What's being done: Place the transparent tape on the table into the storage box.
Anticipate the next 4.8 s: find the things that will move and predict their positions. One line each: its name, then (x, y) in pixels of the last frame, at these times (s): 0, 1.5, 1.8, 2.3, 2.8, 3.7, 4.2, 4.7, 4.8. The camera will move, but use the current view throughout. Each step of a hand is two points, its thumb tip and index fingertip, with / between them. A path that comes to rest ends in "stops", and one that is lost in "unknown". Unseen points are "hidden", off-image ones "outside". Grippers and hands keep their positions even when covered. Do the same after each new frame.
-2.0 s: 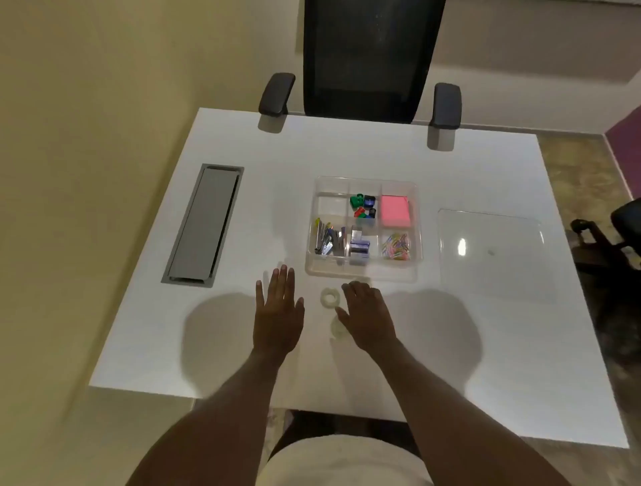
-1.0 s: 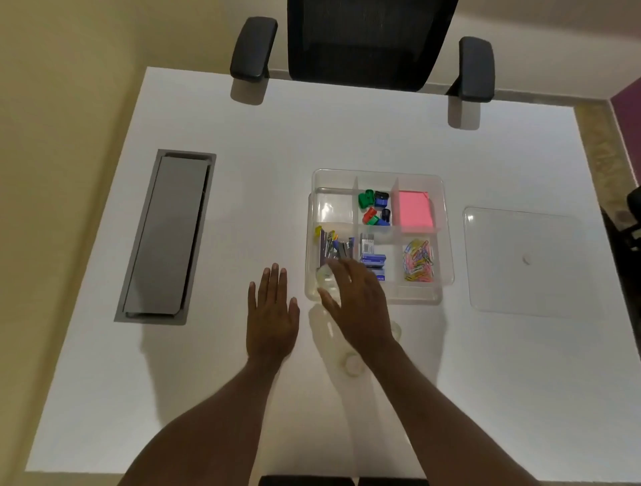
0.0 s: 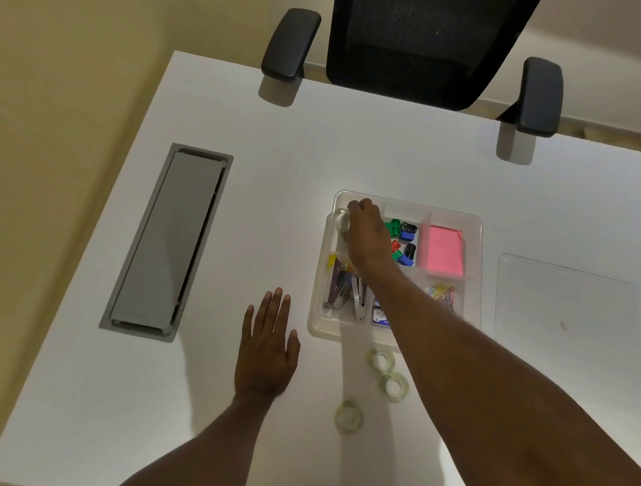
transparent tape roll: (381, 361) (378, 364) (352, 354) (360, 225) (343, 233) (343, 239) stops
transparent tape roll: (395, 387) (395, 387) (395, 387) (395, 387) (395, 387) (395, 388) (395, 388) (387, 336) (388, 298)
right hand: (357, 231)/(353, 218) (366, 373)/(389, 361) (335, 364)/(360, 341) (358, 240)/(369, 216) (338, 242)/(352, 217) (365, 358)/(378, 349) (382, 399)/(405, 380) (371, 342)/(399, 325) (371, 310)/(397, 288)

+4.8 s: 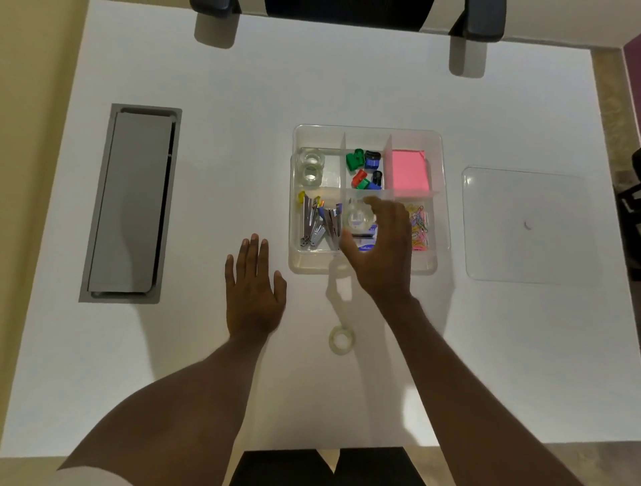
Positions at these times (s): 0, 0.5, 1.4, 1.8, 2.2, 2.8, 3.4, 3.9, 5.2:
transparent tape roll: (359, 216) (328, 153) (329, 159) stops
transparent tape roll: (342, 340) (342, 340) (342, 340) (342, 340) (341, 340) (337, 220) (321, 167) (323, 171) (328, 168)
right hand: (343, 230)/(365, 205) (337, 162)/(332, 139) (333, 198)/(335, 193) (341, 311)/(348, 303) (332, 355)/(347, 326) (327, 236)/(341, 206) (315, 169)/(333, 154) (318, 171)/(337, 156) (336, 174)/(335, 153)

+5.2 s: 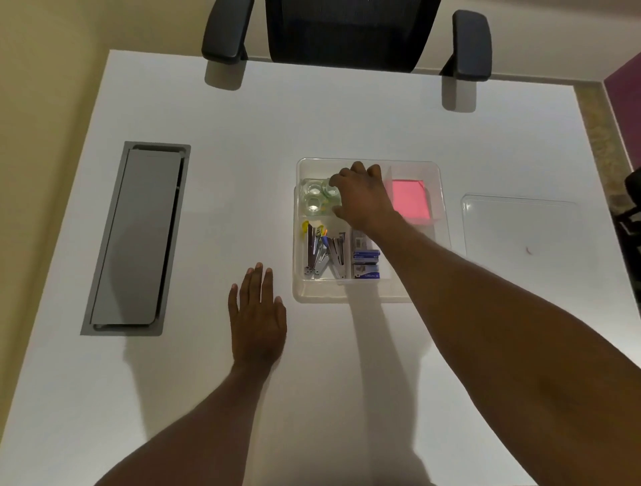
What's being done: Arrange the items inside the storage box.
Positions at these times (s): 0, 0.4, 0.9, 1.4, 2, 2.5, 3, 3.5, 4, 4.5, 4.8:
transparent tape roll: (314, 190) (314, 190) (314, 190) (319, 189) (326, 188) (332, 185) stops
transparent tape roll: (312, 205) (312, 205) (317, 203) hidden hidden hidden hidden (333, 207) (335, 205) (334, 213) (334, 213)
left hand: (274, 299)/(265, 273) (299, 205)/(296, 191) (312, 198)/(307, 194) (314, 196)/(311, 192) (316, 195)/(316, 186) (313, 203)/(308, 206) (322, 203)/(317, 204) (314, 209)/(316, 204) (320, 198)/(316, 186) (317, 209)/(306, 182) (317, 241)/(291, 214)
right hand: (339, 204)/(337, 184) (341, 197)/(339, 187) (344, 195)/(339, 191) (336, 198)/(340, 195) (346, 194)/(340, 187) (353, 195)/(348, 191) (348, 200)/(349, 195) (357, 197)/(346, 190) (363, 214)/(352, 202) (370, 228)/(374, 199) (419, 244)/(451, 225)

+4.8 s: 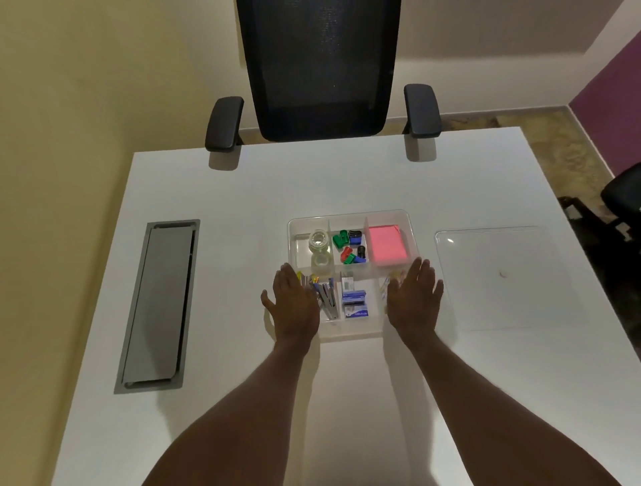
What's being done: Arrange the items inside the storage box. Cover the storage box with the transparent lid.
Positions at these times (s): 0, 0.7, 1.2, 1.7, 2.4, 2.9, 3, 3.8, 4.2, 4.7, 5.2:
transparent plastic lid: (503, 275) (503, 275) (503, 275) (503, 275) (503, 277) (514, 288) (517, 273) (395, 200) (342, 193) (342, 227) (363, 270)
left hand: (309, 288)/(285, 268) (309, 302)/(288, 287) (340, 302)/(323, 288) (447, 296)/(434, 281) (468, 292)/(437, 273) (466, 280)/(448, 270) (466, 269)/(453, 259) (307, 217)/(309, 214) (223, 213)/(251, 215) (268, 244)/(255, 250) (297, 270)/(287, 263)
right hand: (396, 281)/(422, 262) (403, 291)/(425, 274) (442, 299)/(452, 286) (525, 282)/(532, 276) (554, 276)/(571, 268) (571, 267)/(580, 265) (580, 258)/(583, 257) (488, 174)/(492, 173) (469, 154)/(440, 157) (438, 200)/(428, 205) (419, 272)/(439, 256)

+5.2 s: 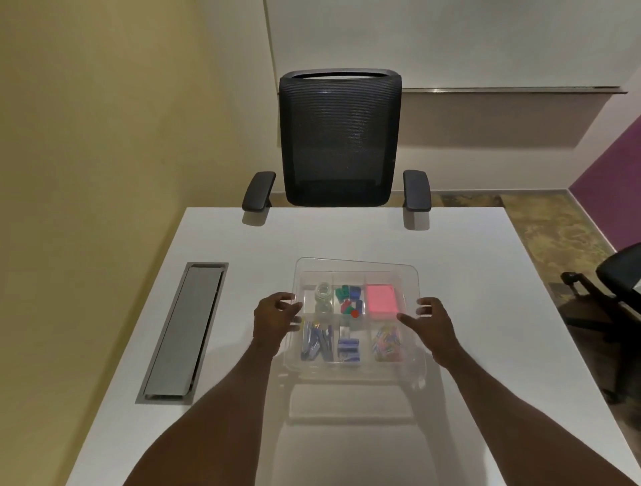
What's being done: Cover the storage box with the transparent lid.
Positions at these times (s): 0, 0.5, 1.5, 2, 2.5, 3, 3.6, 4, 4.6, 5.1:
transparent plastic lid: (355, 314) (355, 318) (350, 317) (349, 314) (355, 324) (362, 343) (364, 344) (363, 345) stops
left hand: (300, 306)/(293, 301) (319, 323)/(302, 314) (294, 326)/(292, 319) (294, 322)/(295, 316) (298, 334)/(301, 329) (307, 341)/(297, 328) (341, 313)/(324, 292) (355, 324)/(325, 293) (325, 296)/(310, 290) (317, 291)/(313, 299)
right hand: (399, 318)/(418, 307) (391, 322)/(416, 303) (388, 320)/(408, 297) (386, 313)/(401, 292) (397, 326)/(412, 304) (407, 343)/(421, 322) (402, 314)/(412, 295) (400, 293)/(403, 298) (395, 299)/(402, 301) (399, 303)/(404, 304)

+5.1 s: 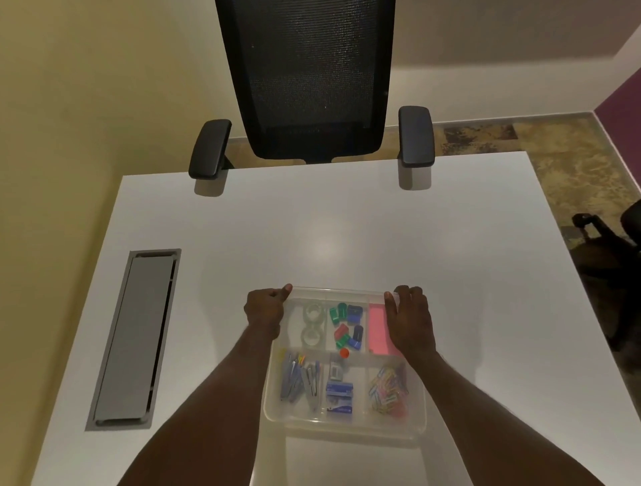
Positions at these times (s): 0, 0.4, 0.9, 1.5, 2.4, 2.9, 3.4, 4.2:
transparent plastic lid: (345, 353) (345, 355) (345, 360) (345, 361) (344, 362) (345, 371) (342, 349) (335, 303)
clear compartment storage box with stationery: (345, 360) (345, 360) (345, 360) (345, 360) (345, 360) (345, 360) (343, 344) (337, 304)
left hand: (290, 285)/(286, 293) (277, 316)/(280, 341) (271, 368)/(279, 389) (274, 369)/(280, 387) (275, 374)/(270, 381) (351, 431)/(334, 386) (348, 414)/(331, 367) (342, 356)/(325, 320)
right hand: (391, 297)/(398, 294) (414, 315)/(412, 320) (421, 373)/(416, 384) (421, 374)/(417, 389) (439, 389)/(421, 407) (349, 427)/(357, 388) (345, 411)/(352, 372) (340, 363)/(343, 323)

